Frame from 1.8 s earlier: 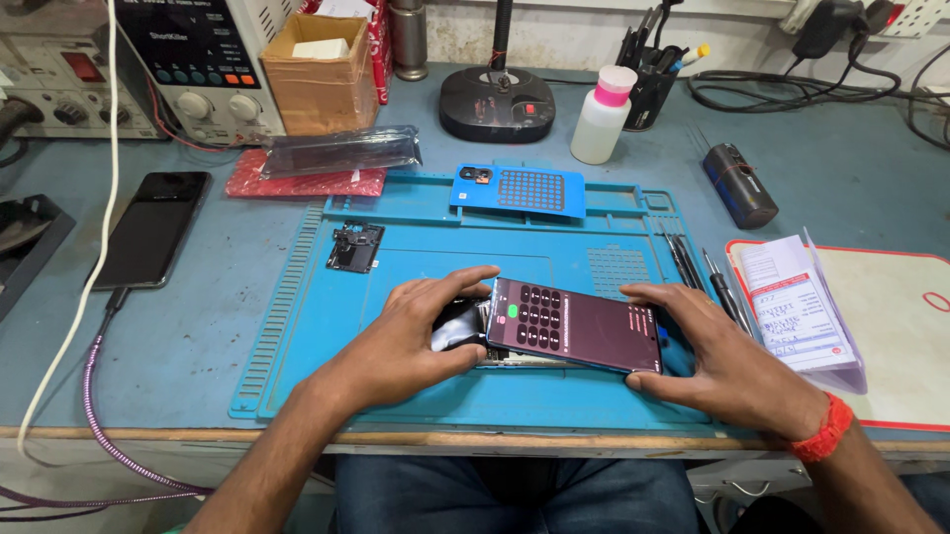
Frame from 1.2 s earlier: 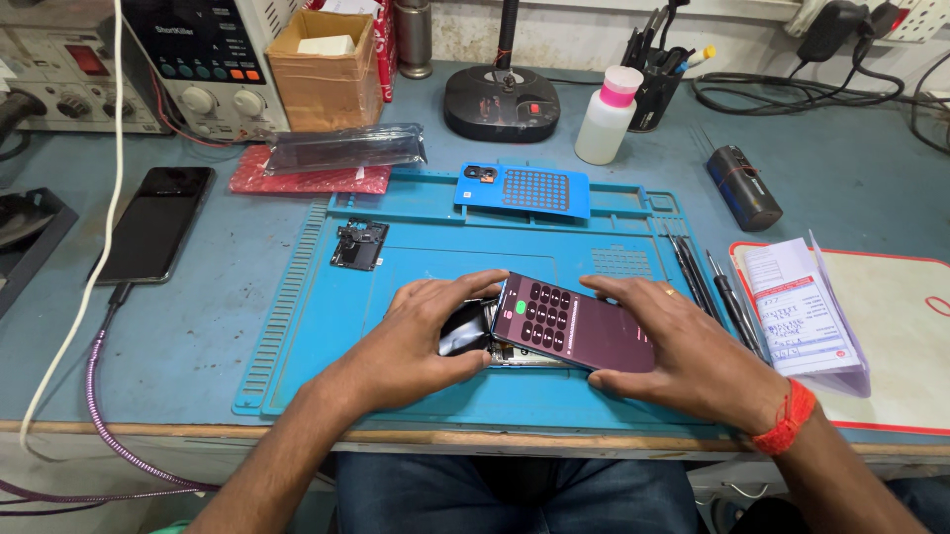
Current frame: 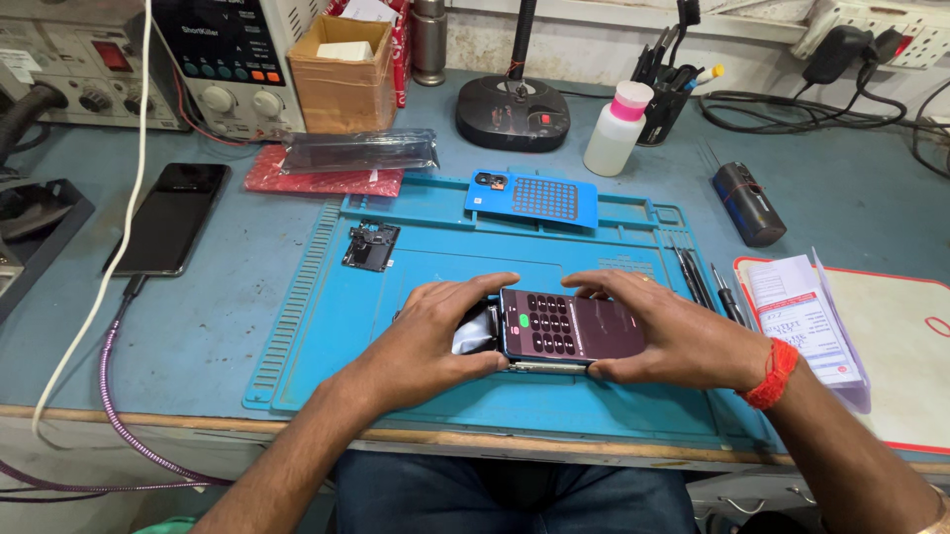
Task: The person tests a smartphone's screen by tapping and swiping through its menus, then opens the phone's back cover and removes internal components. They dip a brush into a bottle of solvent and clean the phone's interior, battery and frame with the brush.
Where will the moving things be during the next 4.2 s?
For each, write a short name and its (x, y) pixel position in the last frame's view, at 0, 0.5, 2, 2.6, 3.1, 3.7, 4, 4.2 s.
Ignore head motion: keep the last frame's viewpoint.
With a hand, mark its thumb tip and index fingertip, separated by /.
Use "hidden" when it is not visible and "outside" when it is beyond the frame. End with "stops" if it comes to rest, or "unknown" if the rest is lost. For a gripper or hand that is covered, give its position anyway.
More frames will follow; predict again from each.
smartphone screen assembly: (576, 326) (569, 331) (567, 358) stops
opened phone body with battery and foil flap: (527, 365) (519, 358) (502, 355) (503, 353) (486, 343) stops
left hand: (500, 368)/(514, 278) (499, 368)/(520, 282) (495, 378)/(478, 292) (495, 377)/(466, 298) (483, 372)/(469, 301) (480, 369)/(452, 304) stops
right hand: (594, 375)/(563, 282) (590, 400)/(563, 282) (500, 284)/(508, 305) (487, 290)/(483, 298) (521, 362)/(499, 334) (528, 343)/(503, 350) (511, 347)/(502, 351) (511, 344)/(504, 348)

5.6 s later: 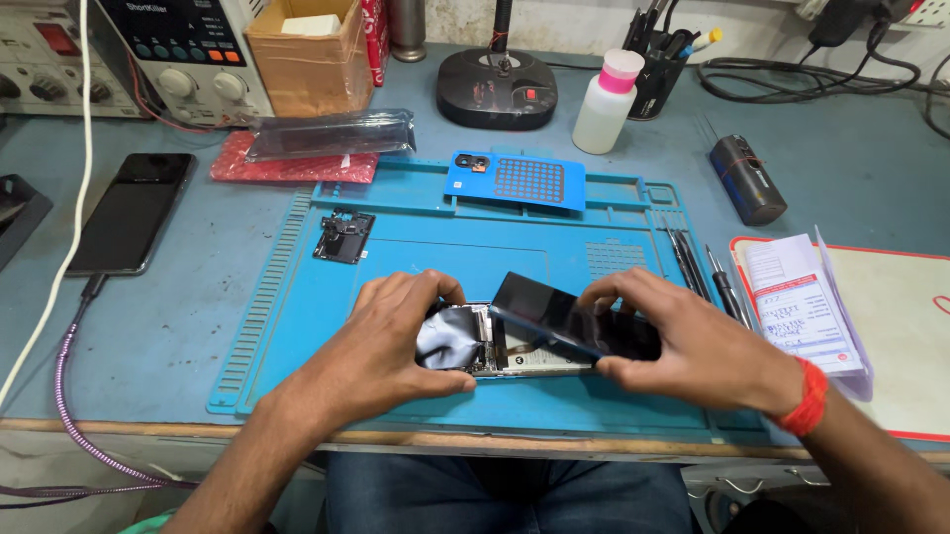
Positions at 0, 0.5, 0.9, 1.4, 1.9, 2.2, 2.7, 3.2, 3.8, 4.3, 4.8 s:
smartphone screen assembly: (574, 322) (601, 278) (569, 278) (549, 298) (565, 318) (569, 328) (570, 320) (548, 300) (532, 267) (535, 251) (560, 225)
left hand: (463, 392)/(454, 306) (493, 296)/(463, 220) (550, 258)/(567, 275) (546, 267)/(559, 272) (569, 289)/(574, 292) (577, 308)/(582, 296) (570, 311)/(573, 296) (548, 292)/(555, 275) (528, 265)/(526, 241) (527, 253)/(521, 226) (461, 212)/(454, 137)
right hand: (602, 369)/(582, 303) (659, 288)/(577, 265) (632, 275)/(547, 282) (607, 307)/(620, 240) (602, 331)/(592, 301) (604, 333)/(593, 307) (614, 333)/(587, 305) (609, 328)/(576, 315) (557, 361)/(586, 230) (567, 343)/(598, 217) (585, 310)/(618, 206)

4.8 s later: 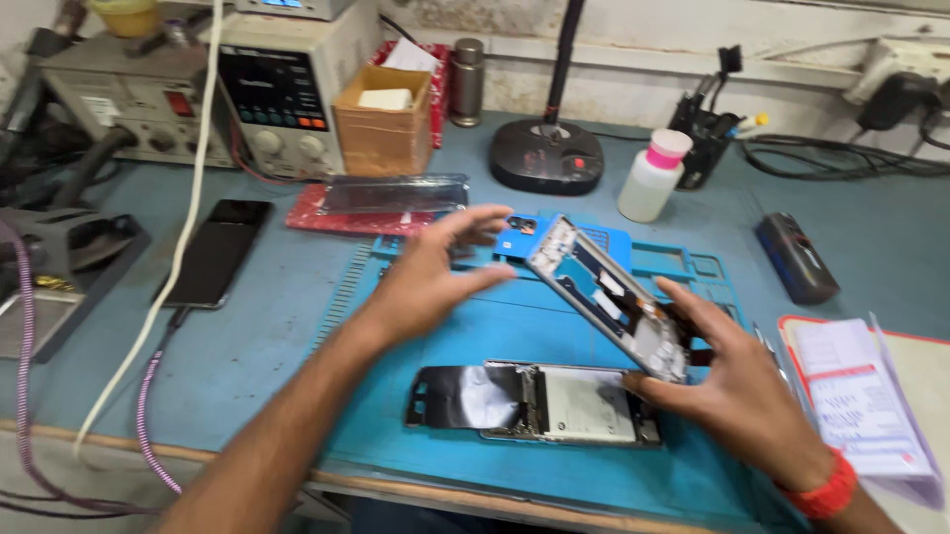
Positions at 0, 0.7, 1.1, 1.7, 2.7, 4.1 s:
smartphone screen assembly: (609, 300) (447, 221) (393, 207) (379, 200) stops
left hand: (512, 277)/(510, 208) (356, 208)/(368, 192) (337, 229)/(329, 187) (325, 215)/(323, 185) (493, 455)/(516, 357) (497, 448)/(520, 411)
right hand: (627, 382)/(664, 281) (492, 279)/(489, 209) (432, 242)/(429, 189) (399, 233)/(401, 196) (644, 464)/(637, 365) (572, 415)/(556, 387)

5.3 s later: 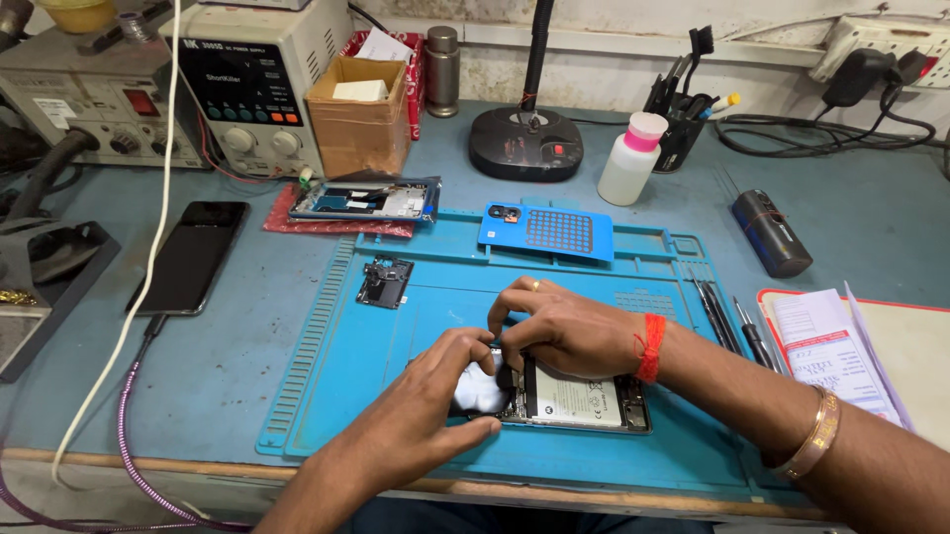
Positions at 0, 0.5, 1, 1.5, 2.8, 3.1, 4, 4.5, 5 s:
right hand: (532, 354)/(523, 371) (532, 359)/(526, 376) (540, 372)/(520, 382) (548, 357)/(537, 360) (645, 373)/(610, 368) (639, 363)/(618, 374) (640, 385)/(629, 385) stops

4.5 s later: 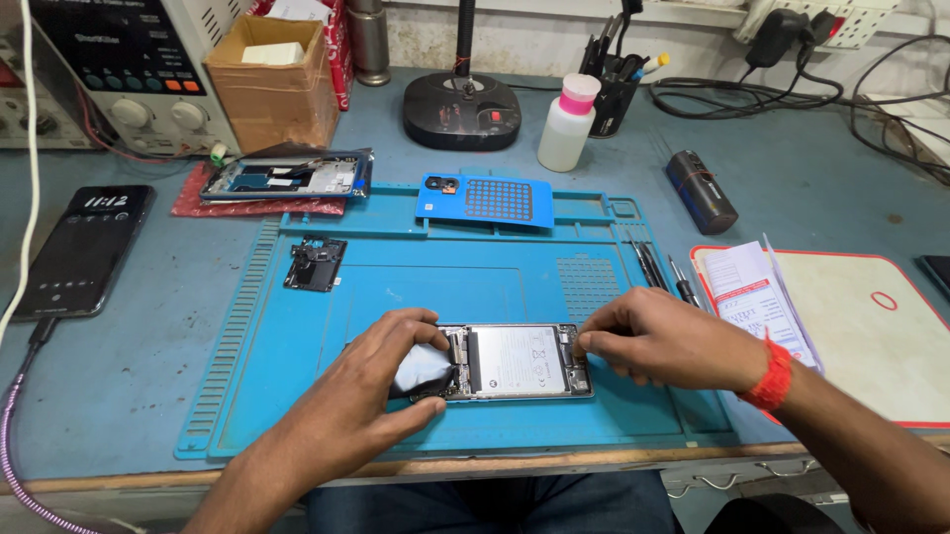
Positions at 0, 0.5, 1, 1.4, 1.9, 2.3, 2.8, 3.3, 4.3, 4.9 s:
thin black-handled brush: (646, 267) (646, 267) (646, 267) (646, 267) (646, 267) (646, 267) (646, 267) (646, 267) (654, 290) (659, 281)
left hand: (440, 407)/(438, 347) (438, 407)/(440, 346) (439, 407)/(441, 347) (439, 407)/(444, 345) (439, 407)/(441, 346) (439, 407)/(444, 342) (449, 413)/(438, 323) (451, 418)/(433, 336) (449, 418)/(444, 323) (446, 411)/(439, 319)
right hand: (575, 342)/(574, 353) (576, 342)/(573, 354) (576, 333)/(581, 364) (579, 336)/(577, 359) (585, 360)/(562, 347) (562, 354)/(563, 348) (560, 360)/(561, 353) (640, 330)/(627, 306) (647, 293)/(665, 283) (652, 281)/(666, 290)

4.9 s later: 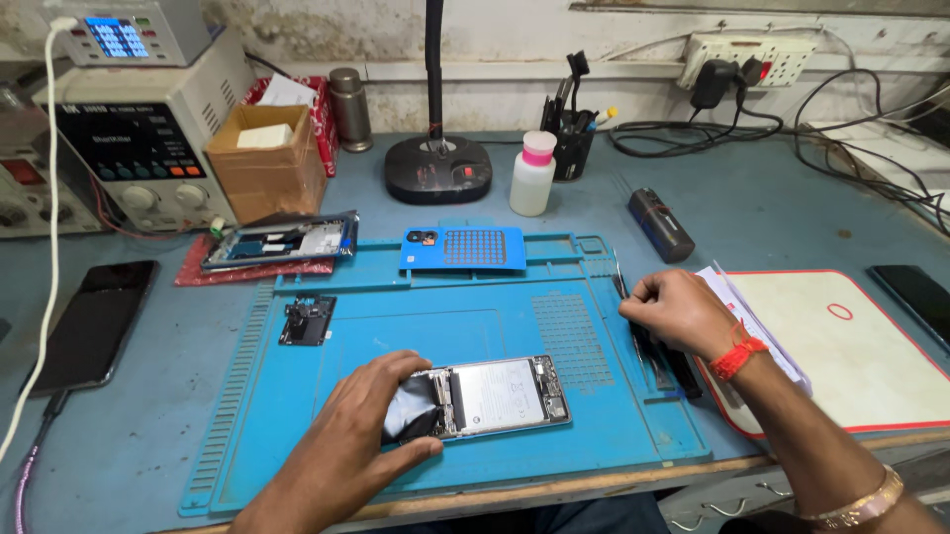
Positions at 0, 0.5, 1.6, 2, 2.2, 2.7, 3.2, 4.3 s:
thin black-handled brush: (631, 309) (618, 260) (587, 101) (590, 218) (580, 233) (579, 227) (583, 193) (670, 210)
white solvent bottle with pink collar: (533, 178) (533, 178) (545, 171) (552, 286) (551, 288) (553, 288) (560, 292) (565, 294)
left hand: (436, 451)/(425, 362) (441, 436)/(432, 354) (439, 448)/(438, 353) (472, 427)/(444, 326) (527, 388)/(492, 285) (564, 318)/(540, 253) (570, 324)/(554, 251) (577, 327)/(554, 261)
right hand: (628, 309)/(642, 316) (613, 293)/(602, 272) (536, 141)/(544, 130) (554, 275)/(558, 246) (548, 283)/(560, 237) (558, 279)/(565, 234) (573, 209)/(571, 245) (646, 219)/(638, 209)

